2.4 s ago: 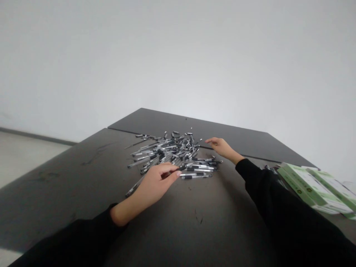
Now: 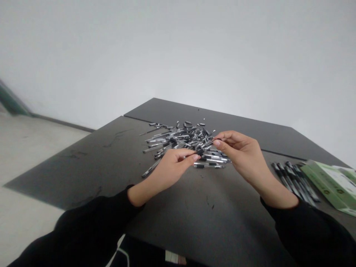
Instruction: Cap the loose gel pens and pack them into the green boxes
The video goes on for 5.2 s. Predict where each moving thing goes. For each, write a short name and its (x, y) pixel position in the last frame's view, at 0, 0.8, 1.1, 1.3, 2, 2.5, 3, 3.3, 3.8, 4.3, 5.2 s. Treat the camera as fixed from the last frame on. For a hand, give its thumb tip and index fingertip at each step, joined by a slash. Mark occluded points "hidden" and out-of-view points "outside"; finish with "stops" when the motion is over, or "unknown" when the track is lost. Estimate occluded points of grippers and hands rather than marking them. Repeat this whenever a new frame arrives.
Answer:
clear gel pen with black grip: hidden hidden (293, 175) (288, 178) (296, 186) stops
clear gel pen with black grip: (209, 166) (209, 166) (209, 166) (209, 166) (208, 166) (209, 172) (196, 169) (196, 175) (194, 171) (185, 168) (191, 168)
clear pen cap with black clip: (211, 142) (228, 159) hidden hidden hidden hidden hidden hidden hidden hidden hidden
small silver pen tip: hidden hidden hidden hidden hidden hidden hidden (229, 154) (233, 156) (228, 159) (255, 148)
left hand: (198, 156)/(189, 168) (215, 172)/(212, 184) (215, 184)/(220, 186) (203, 175)/(209, 178) (191, 167)/(195, 170) (193, 167)/(196, 171) (198, 157)/(201, 168) (201, 160)/(201, 175) (198, 159)/(198, 172) (202, 154)/(200, 165) (210, 169)/(202, 177)
right hand: (211, 141)/(213, 141) (215, 168)/(209, 172) (267, 162)/(275, 177) (274, 171)/(277, 178) (222, 166)/(220, 164) (221, 171)/(218, 173) (226, 155)/(222, 153) (233, 154)/(228, 153) (237, 156)/(232, 157) (229, 159)/(223, 163) (258, 144)/(255, 146)

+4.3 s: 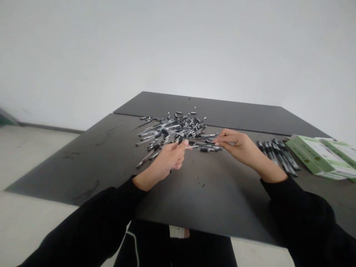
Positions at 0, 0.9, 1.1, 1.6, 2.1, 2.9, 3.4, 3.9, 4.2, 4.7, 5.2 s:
clear gel pen with black grip: (176, 154) (183, 152) (184, 152) (184, 153) (184, 153) (191, 157) (195, 159) (194, 156) (198, 162) (196, 153) (196, 150)
thin black ink refill: (205, 145) (206, 144) (209, 144) (209, 144) (207, 145) (228, 138) hidden hidden hidden hidden hidden
small silver pen tip: (215, 142) (238, 128) (233, 131) (227, 135) (220, 136) (211, 144) (205, 150) (205, 150) (212, 146) hidden hidden
left hand: (190, 140)/(189, 150) (197, 151)/(192, 160) (198, 151)/(193, 161) (198, 152)/(195, 162) (198, 152)/(196, 160) (201, 157)/(207, 164) (201, 151)/(203, 167) (202, 157)/(198, 161) (200, 152)/(206, 168) (195, 145)/(192, 155) (195, 146)/(195, 156)
right hand: (216, 142)/(211, 146) (239, 124)/(238, 126) (235, 127)/(232, 132) (230, 130)/(230, 136) (222, 134)/(220, 136) (251, 122)/(248, 127) (204, 148)/(201, 149) (203, 149)/(199, 149) (209, 143)/(209, 148) (210, 142)/(207, 143) (212, 142)/(211, 141)

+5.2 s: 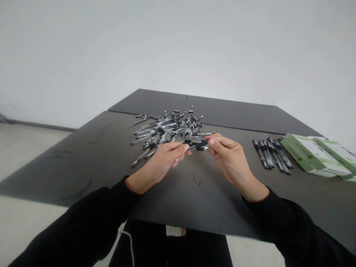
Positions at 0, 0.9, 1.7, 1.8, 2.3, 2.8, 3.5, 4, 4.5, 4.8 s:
clear gel pen with black grip: (190, 148) (183, 146) (186, 149) (186, 150) (187, 149) (187, 149) (188, 148) (191, 149) (254, 140) (255, 151)
clear pen cap with black clip: hidden (212, 139) (221, 128) (217, 130) (211, 136) (211, 135) (207, 138) (208, 140) hidden hidden
left hand: (191, 144)/(191, 155) (183, 142)/(186, 150) (189, 147)/(189, 155) (189, 147)/(190, 155) (190, 146)/(190, 155) (189, 146)/(189, 155) (189, 147)/(190, 154) (193, 148)/(190, 154) (196, 157)/(199, 166) (193, 158)/(194, 168)
right hand: (208, 140)/(206, 139) (208, 141)/(205, 141) (219, 126)/(216, 129) (216, 127)/(213, 130) (212, 131)/(209, 129) (216, 129)/(213, 131) (211, 133)/(208, 135) (213, 134)/(207, 135) (244, 133)/(242, 141) (252, 150)/(253, 150)

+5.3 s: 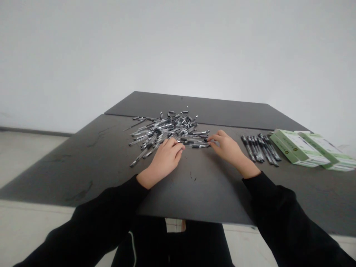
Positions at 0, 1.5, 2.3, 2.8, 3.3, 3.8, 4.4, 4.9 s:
clear gel pen with black grip: (181, 143) (176, 141) (180, 142) (187, 146) (188, 150) (185, 143) stops
thin black ink refill: hidden (202, 137) (204, 133) (234, 127) (232, 131) hidden hidden hidden
left hand: (180, 150)/(184, 151) (187, 137)/(188, 141) (190, 141)/(186, 149) (195, 147)/(193, 158) (196, 150)/(192, 161) (191, 142)/(197, 146) (188, 141)/(192, 147) (188, 140)/(191, 147)
right hand: (211, 142)/(208, 142) (214, 134)/(211, 137) (210, 130)/(205, 134) (251, 117)/(235, 127) (240, 122)/(228, 132) (218, 136)/(214, 135) (209, 142)/(204, 141) (220, 129)/(214, 126)

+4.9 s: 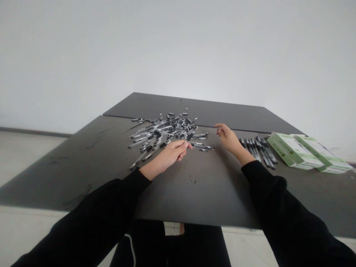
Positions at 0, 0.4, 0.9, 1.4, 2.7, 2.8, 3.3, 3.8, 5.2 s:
small silver pen tip: hidden hidden (210, 136) (215, 128) (202, 136) (201, 137) (202, 136) (201, 137) (200, 139)
left hand: (189, 143)/(191, 150) (187, 142)/(190, 149) (186, 141)/(189, 148) (189, 143)/(190, 151) (195, 150)/(195, 157) (195, 149)/(195, 156) (194, 147)/(194, 153) (190, 142)/(192, 153) (193, 149)/(191, 152)
right hand: (219, 132)/(213, 128) (207, 130)/(207, 132) (212, 134)/(211, 136) (216, 129)/(214, 131) (202, 135)/(204, 139) (202, 135)/(204, 140) (201, 135)/(200, 138) (200, 137)/(200, 140) (199, 138)/(199, 142)

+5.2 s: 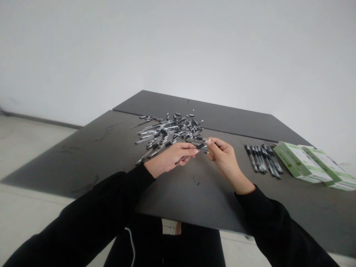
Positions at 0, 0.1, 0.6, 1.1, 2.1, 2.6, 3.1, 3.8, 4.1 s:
clear gel pen with black grip: (192, 151) (192, 152) (190, 151) (194, 148) (196, 148) (196, 149) (206, 146) (252, 154) (249, 158)
clear pen cap with black clip: hidden hidden hidden hidden (226, 138) (210, 143) (221, 138) hidden hidden
left hand: (200, 151)/(197, 153) (198, 145)/(197, 153) (194, 143)/(195, 152) (199, 148)/(199, 154) (197, 149)/(198, 153) (199, 150)/(198, 155) (205, 147)/(199, 157) (231, 171)/(236, 175) (247, 168)/(244, 157)
right hand: (207, 141)/(206, 144) (207, 140)/(206, 144) (210, 139)/(209, 143) (212, 138)/(210, 141) (227, 134)/(227, 131) (216, 138)/(216, 138) (209, 141)/(206, 137) (249, 156)/(247, 155) (268, 152)/(262, 152)

